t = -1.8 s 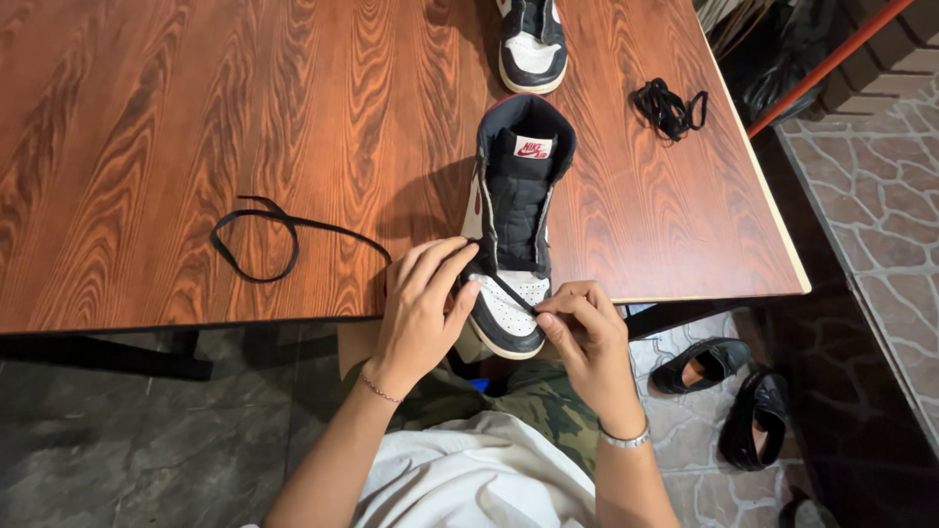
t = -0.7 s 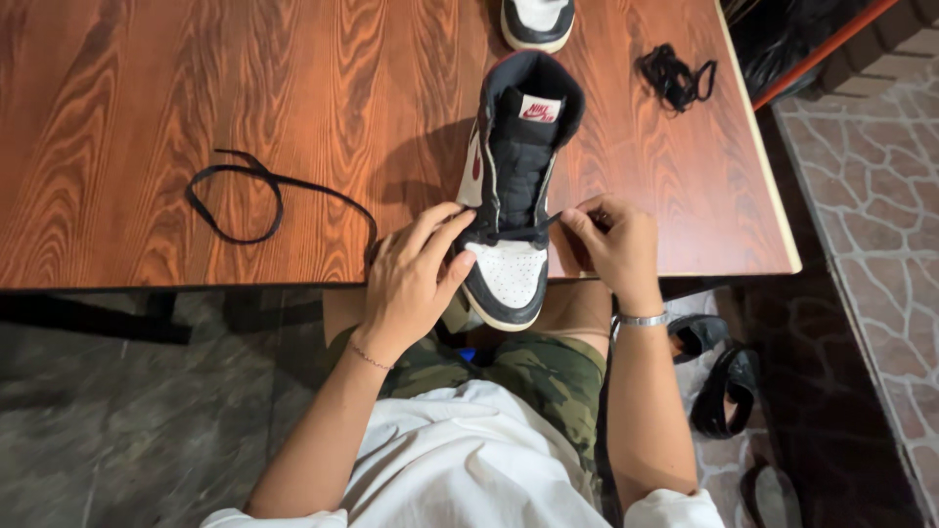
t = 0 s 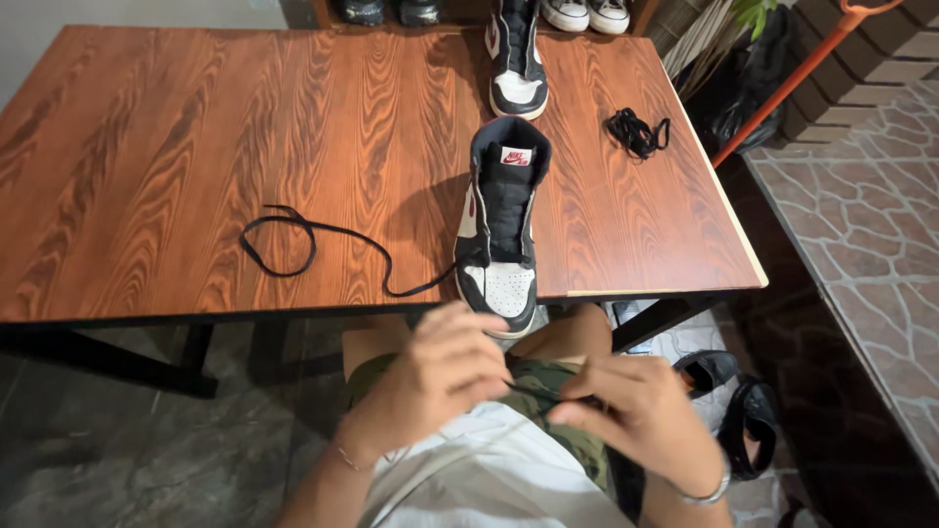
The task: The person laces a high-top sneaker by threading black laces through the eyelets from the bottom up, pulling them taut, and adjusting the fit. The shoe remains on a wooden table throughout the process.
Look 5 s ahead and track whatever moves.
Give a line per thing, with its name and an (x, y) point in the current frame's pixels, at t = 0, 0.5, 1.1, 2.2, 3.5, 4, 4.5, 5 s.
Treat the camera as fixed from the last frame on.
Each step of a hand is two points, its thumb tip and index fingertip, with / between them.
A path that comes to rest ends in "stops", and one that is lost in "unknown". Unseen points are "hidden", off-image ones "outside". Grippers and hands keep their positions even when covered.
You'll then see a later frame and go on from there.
long flat black shoelace: (462, 271) (479, 273) (474, 279) (470, 285) (413, 296) (415, 249) (413, 252) (413, 258)
left hand: (501, 387)/(497, 377) (401, 340)/(392, 302) (342, 312)/(334, 313) (445, 361)/(443, 356) (507, 292)/(506, 284) (513, 260)/(515, 250) (517, 265)/(518, 253) (512, 269)/(511, 260)
right hand: (550, 420)/(577, 400) (557, 397)/(575, 387) (589, 363)/(603, 359) (553, 373)/(561, 367) (535, 272)/(535, 283) (539, 252)/(536, 246) (538, 255)/(536, 247) (535, 261)/(535, 251)

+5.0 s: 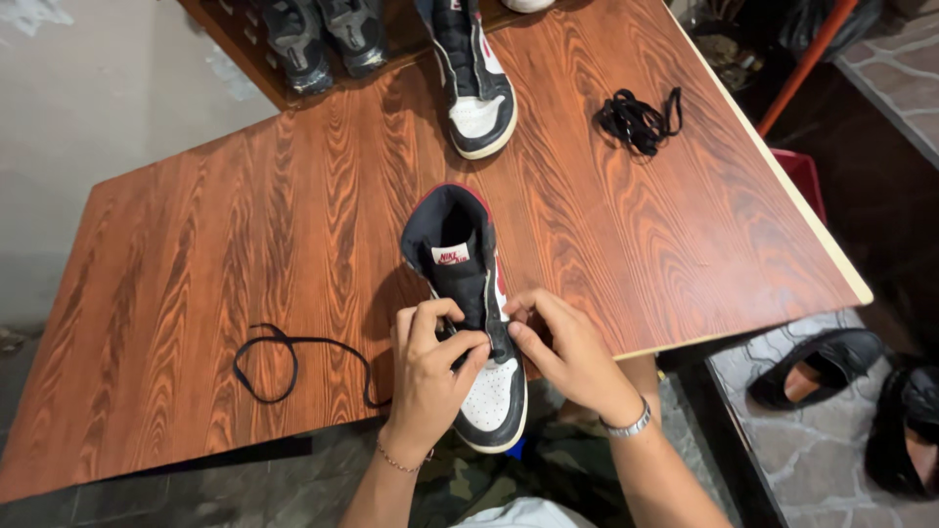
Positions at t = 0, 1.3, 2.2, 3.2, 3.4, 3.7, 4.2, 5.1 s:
black, white and red high-top sneaker: (468, 308) (459, 312) (447, 333) (470, 313) (469, 311) (469, 309) stops
long flat black shoelace: (367, 374) (354, 384) (347, 395) (364, 399) stops
left hand: (485, 350)/(480, 341) (483, 346)/(475, 338) (468, 337)/(462, 330) (495, 342)/(487, 335) (494, 341)/(487, 336) (493, 338)/(486, 334) (485, 347)/(486, 338) (485, 332)/(466, 324)
right hand: (514, 329)/(514, 313) (509, 328)/(504, 312) (526, 292)/(527, 295) (508, 307)/(514, 303) (515, 320)/(509, 305) (519, 330)/(513, 310) (513, 331)/(511, 316) (509, 332)/(505, 316)

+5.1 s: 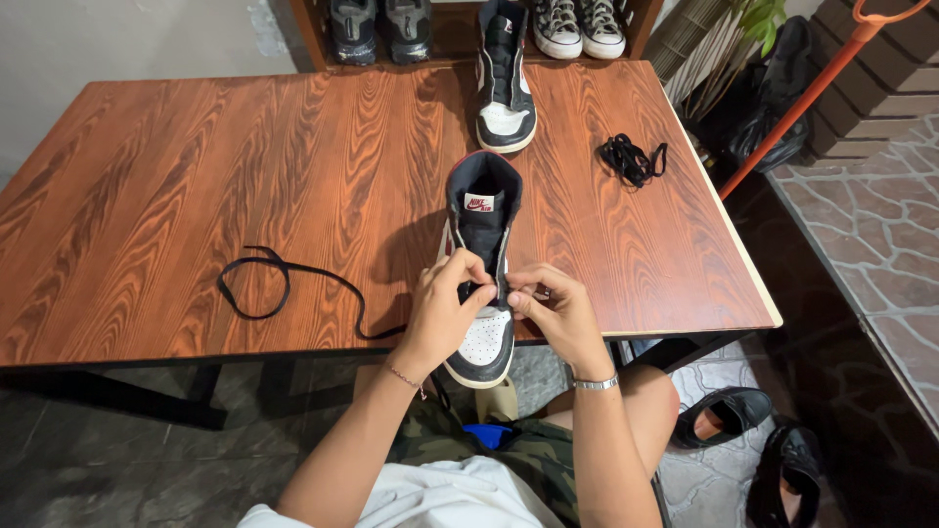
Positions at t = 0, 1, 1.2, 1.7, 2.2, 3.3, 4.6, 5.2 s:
long flat black shoelace: (361, 324) (521, 291) (518, 295) (511, 286) (463, 311) (447, 320) (457, 312) (496, 316)
left hand: (493, 290)/(479, 277) (486, 290)/(482, 282) (485, 290)/(481, 282) (485, 292)/(479, 281) (417, 322)/(411, 311) (409, 345)/(411, 341) (418, 313)/(421, 305) (472, 307)/(477, 300)
right hand: (510, 298)/(509, 284) (722, 263)/(721, 270) (707, 261)/(714, 262) (516, 284)/(527, 282) (552, 275)/(548, 289) (590, 282)/(596, 285) (599, 277)/(582, 283) (673, 249)/(669, 269)

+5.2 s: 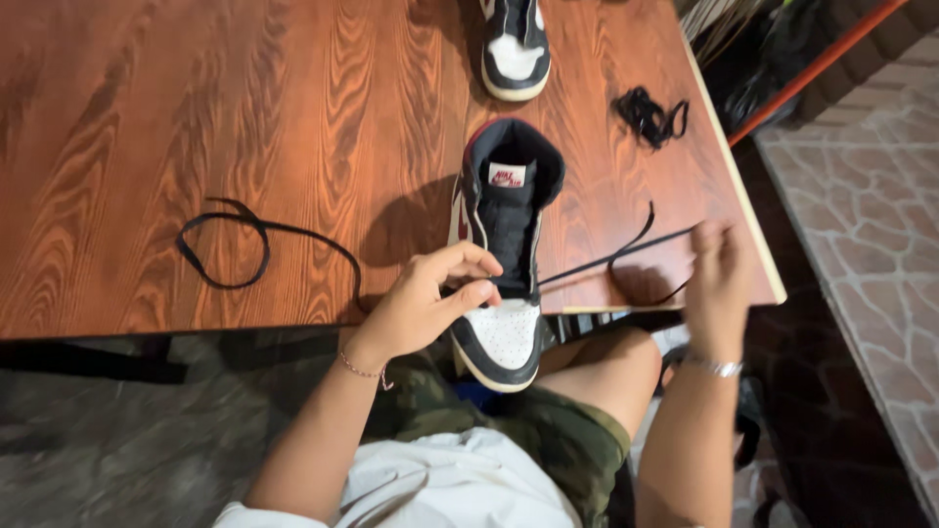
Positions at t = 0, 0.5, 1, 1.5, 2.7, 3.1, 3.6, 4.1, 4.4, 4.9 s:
long flat black shoelace: (506, 290) (509, 277) (498, 283) (512, 312) (506, 322) (506, 312) (506, 307) (499, 332) (485, 328) (503, 299)
left hand: (488, 286)/(492, 276) (493, 284)/(494, 279) (459, 285)/(452, 276) (496, 309)/(502, 286) (490, 313)/(499, 290) (490, 302)/(485, 288) (488, 307)/(485, 291) (484, 325)/(475, 315) (477, 313)/(476, 288) (480, 310)/(481, 290)
right hand: (708, 224)/(697, 244) (614, 244)/(613, 233) (573, 266)/(570, 276) (604, 261)/(593, 273) (608, 266)/(612, 252) (540, 341)/(528, 306) (554, 297)/(566, 288) (548, 296)/(551, 284) (558, 292)/(562, 297) (627, 269)/(634, 265)

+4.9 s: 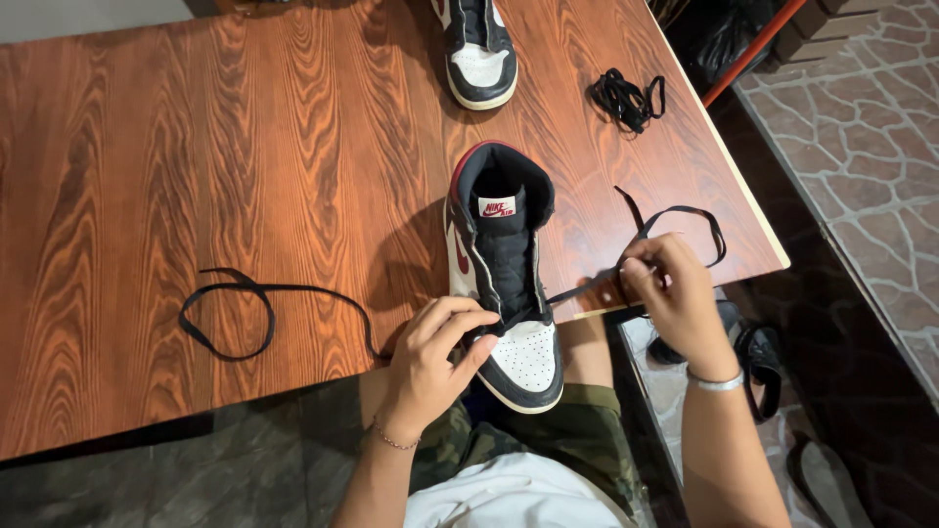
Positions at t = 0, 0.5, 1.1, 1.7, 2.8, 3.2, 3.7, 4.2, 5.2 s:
black, white and red high-top sneaker: (503, 274) (501, 276) (494, 273) (487, 288) (497, 273) (492, 282) (498, 270) (489, 274) (492, 264)
left hand: (494, 337)/(490, 317) (500, 328)/(490, 313) (512, 320)/(499, 310) (517, 329)/(513, 320) (484, 297)/(491, 283) (498, 327)/(496, 312) (526, 317)/(517, 313) (495, 322)/(491, 313) (494, 321)/(497, 303)
right hand: (629, 263)/(635, 258) (549, 308)/(548, 295) (540, 307)/(537, 298) (540, 335)/(530, 317) (541, 325)/(549, 305) (525, 319)/(540, 294) (541, 308)/(548, 264) (537, 298)/(531, 291) (549, 309)/(542, 297)

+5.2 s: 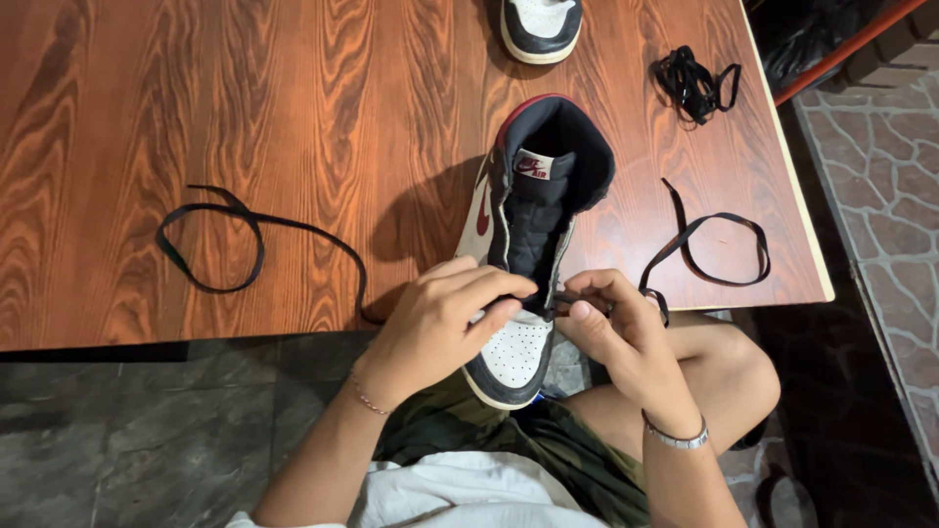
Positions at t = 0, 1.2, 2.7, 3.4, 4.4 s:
black, white and red high-top sneaker: (525, 246) (531, 271) (510, 256) (506, 224) (506, 224)
long flat black shoelace: (525, 304) (515, 314) (512, 284) (507, 268) (508, 276)
left hand: (519, 309)/(527, 290) (588, 187)/(556, 176) (565, 140)/(539, 144) (537, 337)/(523, 320) (478, 440)/(477, 432)
right hand: (575, 307)/(569, 292) (568, 330)/(569, 308) (579, 321)/(566, 324) (508, 448)/(521, 440) (544, 366)/(533, 350)

